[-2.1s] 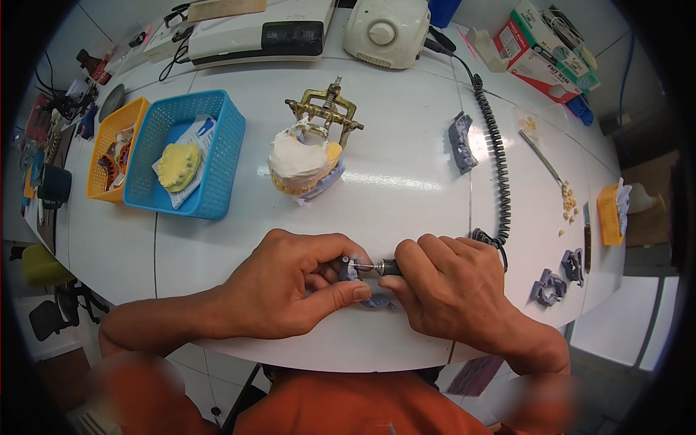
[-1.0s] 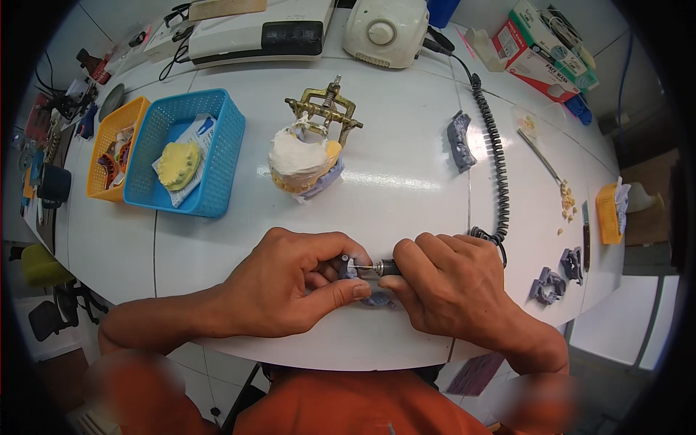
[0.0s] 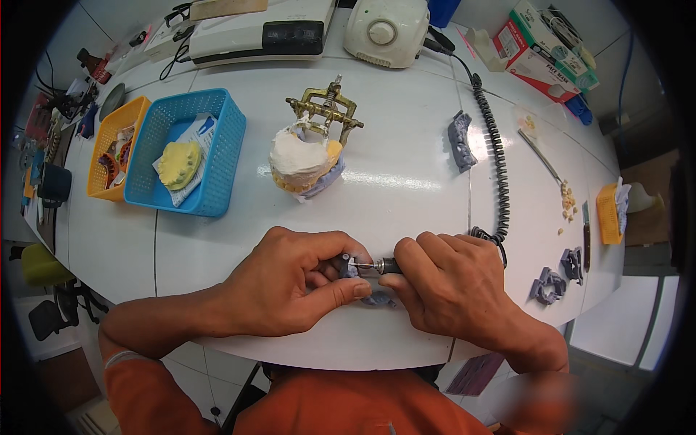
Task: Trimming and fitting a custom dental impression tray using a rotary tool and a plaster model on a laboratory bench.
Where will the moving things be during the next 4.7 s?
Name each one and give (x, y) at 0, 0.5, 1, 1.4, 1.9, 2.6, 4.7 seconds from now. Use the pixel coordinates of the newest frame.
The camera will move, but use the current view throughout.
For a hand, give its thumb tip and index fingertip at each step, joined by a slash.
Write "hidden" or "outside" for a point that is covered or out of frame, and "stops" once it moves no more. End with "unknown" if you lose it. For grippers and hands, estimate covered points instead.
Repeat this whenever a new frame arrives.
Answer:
black rotary handpiece with coiled cord: (390, 265) (404, 255) (404, 252) (397, 261) (397, 273) (391, 271) (390, 270)
left hand: (359, 293)/(359, 268) (354, 288)/(369, 257) (353, 283)/(342, 246) (358, 287)/(351, 261) (358, 298)/(352, 275) stops
right hand: (383, 275)/(416, 270) (394, 268)/(423, 262) (395, 263)/(419, 256) (386, 272)/(415, 264) (389, 285)/(416, 270) (387, 281)/(411, 269) (386, 278)/(411, 267)

